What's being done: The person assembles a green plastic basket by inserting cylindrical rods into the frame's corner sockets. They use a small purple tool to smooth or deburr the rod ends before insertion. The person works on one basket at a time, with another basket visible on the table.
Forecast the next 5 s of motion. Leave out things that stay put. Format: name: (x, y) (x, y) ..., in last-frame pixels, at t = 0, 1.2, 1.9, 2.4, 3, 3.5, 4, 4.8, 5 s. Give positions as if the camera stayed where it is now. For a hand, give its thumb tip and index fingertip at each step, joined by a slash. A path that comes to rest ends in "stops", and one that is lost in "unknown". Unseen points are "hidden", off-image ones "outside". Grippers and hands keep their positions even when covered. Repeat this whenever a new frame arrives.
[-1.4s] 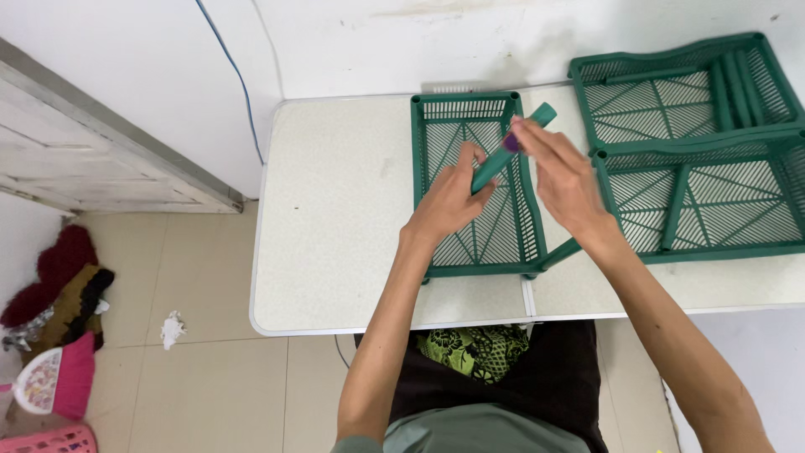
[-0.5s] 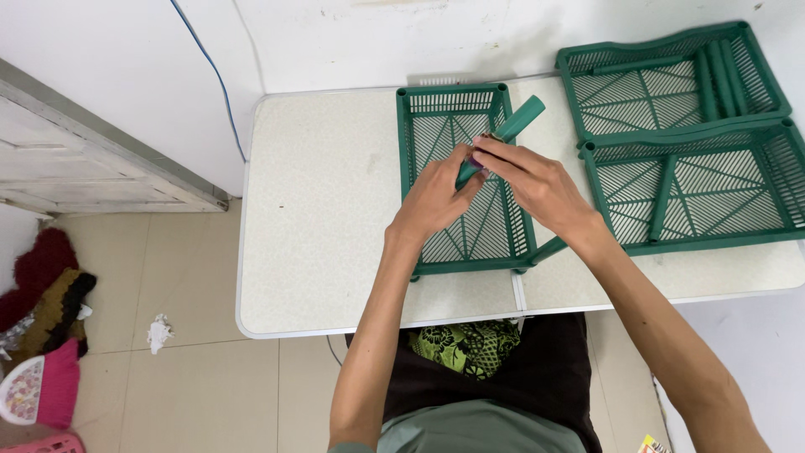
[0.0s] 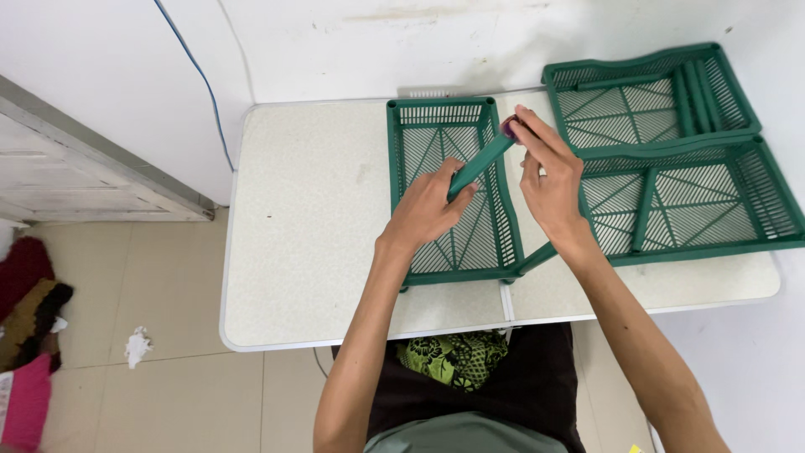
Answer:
green plastic rod: (479, 164) (478, 164) (473, 168) (474, 175) (468, 186) (468, 190) (459, 186) (463, 180) (458, 184)
small purple tool: (509, 127) (493, 142) (495, 136) (487, 158) (477, 167) (476, 170) (481, 164) (480, 154) (465, 168)
left hand: (474, 187)/(466, 181) (470, 186)/(467, 181) (470, 193)/(460, 174) (465, 198)/(460, 177) (463, 211)/(455, 191) (465, 215)/(454, 197) (459, 203)/(451, 185) (460, 200)/(453, 190) (460, 201)/(447, 187)
right hand: (533, 148)/(516, 120) (512, 159)/(493, 142) (512, 155)/(494, 134) (505, 166)/(485, 152) (498, 177)/(476, 165) (500, 176)/(477, 164) (508, 178)/(489, 142) (504, 169)/(488, 146) (489, 188)/(470, 164)

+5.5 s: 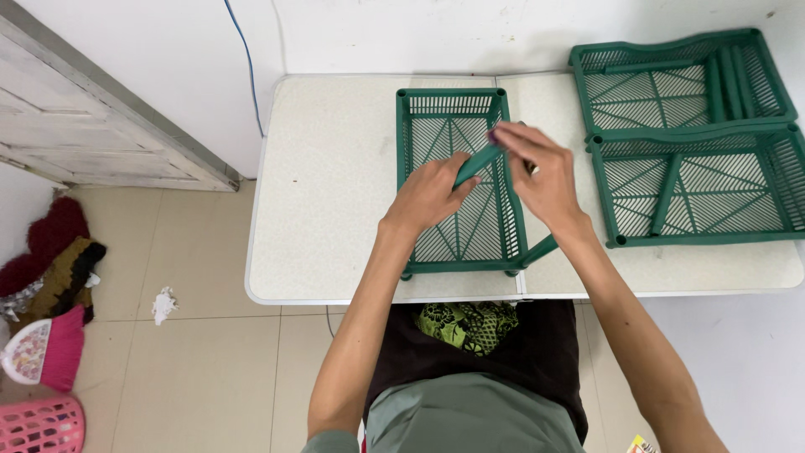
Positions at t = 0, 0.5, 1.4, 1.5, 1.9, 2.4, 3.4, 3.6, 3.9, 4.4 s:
small purple tool: (496, 136) (488, 145) (490, 140) (494, 134) (496, 140) (485, 151) (494, 140) (493, 141) (483, 150) (481, 153)
right hand: (515, 150)/(493, 125) (508, 158)/(490, 139) (509, 155)/(495, 130) (513, 153)/(500, 127) (519, 155)/(501, 127) (507, 164)/(487, 144) (513, 156)/(498, 134) (513, 157)/(497, 134) (504, 165)/(485, 146) (497, 165)/(479, 149)

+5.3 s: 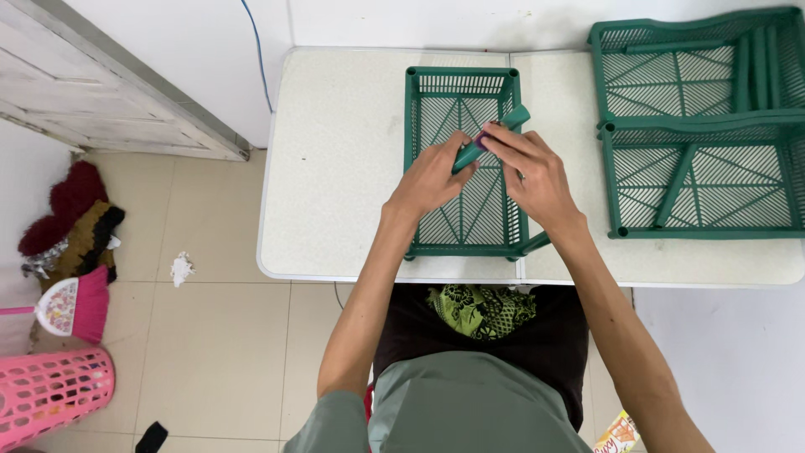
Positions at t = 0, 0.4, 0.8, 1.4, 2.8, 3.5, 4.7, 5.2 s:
small purple tool: (482, 141) (490, 133) (509, 119) (503, 124) (502, 115) (496, 118) (507, 115) (487, 135)
right hand: (509, 158)/(485, 137) (514, 151)/(491, 131) (527, 136)/(510, 114) (525, 141)/(506, 120) (524, 138)/(508, 107) (520, 146)/(504, 109) (530, 139)/(512, 104) (510, 154)/(490, 130)

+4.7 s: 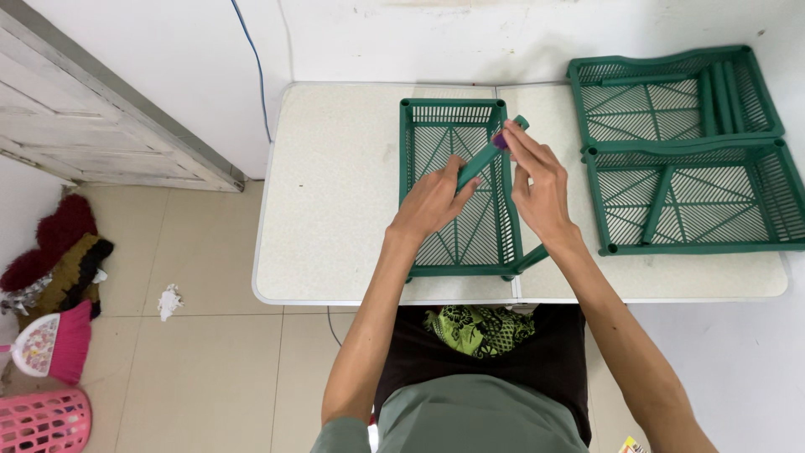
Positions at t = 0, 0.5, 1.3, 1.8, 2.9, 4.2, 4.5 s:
small purple tool: (501, 140) (482, 158) (495, 148) (484, 153) (479, 168) (495, 153) (486, 159)
left hand: (476, 180)/(463, 176) (466, 182)/(457, 169) (471, 179)/(463, 164) (463, 184)/(457, 181) (468, 187)/(464, 181) (462, 192)/(456, 179) (460, 191)/(456, 175)
right hand: (523, 162)/(505, 128) (504, 175)/(485, 153) (517, 164)/(498, 141) (510, 173)/(487, 148) (501, 175)/(483, 162) (508, 160)/(495, 138) (504, 167)/(487, 149)

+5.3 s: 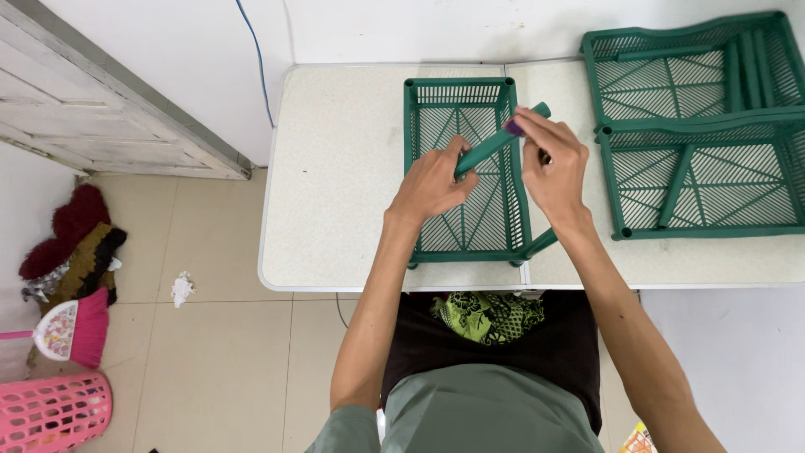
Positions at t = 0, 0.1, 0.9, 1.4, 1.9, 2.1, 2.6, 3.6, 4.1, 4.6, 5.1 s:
small purple tool: (513, 126) (509, 128) (509, 124) (482, 149) (491, 137) (502, 127) (488, 143) (515, 119) (496, 132) stops
left hand: (468, 176)/(465, 157) (469, 175)/(465, 156) (467, 173)/(464, 169) (475, 180)/(461, 163) (474, 173)/(466, 162) (472, 177)/(464, 161) (470, 170)/(458, 163) (483, 168)/(473, 149) (477, 162)/(463, 164) stops
right hand: (532, 137)/(516, 114) (528, 142)/(513, 117) (516, 145)/(511, 114) (495, 159)/(478, 137) (508, 150)/(493, 128) (517, 146)/(501, 122) (505, 154)/(488, 134) (528, 138)/(512, 111) (519, 151)/(497, 126) stops

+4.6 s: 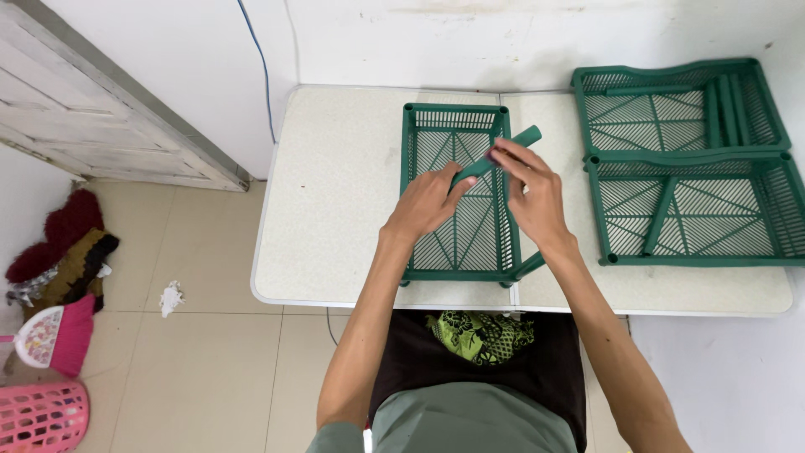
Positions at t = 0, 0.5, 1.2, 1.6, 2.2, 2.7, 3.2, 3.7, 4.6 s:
small purple tool: (492, 155) (495, 156) (514, 141) (519, 137) (504, 149) (510, 150) (486, 167) (508, 149) (485, 165)
left hand: (474, 178)/(458, 188) (473, 179)/(459, 193) (473, 181)/(460, 187) (474, 182)/(460, 181) (473, 186)/(460, 179) (475, 189)/(464, 181) (474, 190)/(462, 182) (464, 192)/(461, 178) (463, 193)/(454, 178)
right hand: (515, 173)/(492, 148) (517, 175)/(495, 151) (529, 162)/(514, 133) (534, 159)/(520, 131) (524, 166)/(505, 143) (529, 166)/(513, 142) (506, 183)/(486, 164) (520, 164)/(506, 144) (495, 190)/(480, 160)

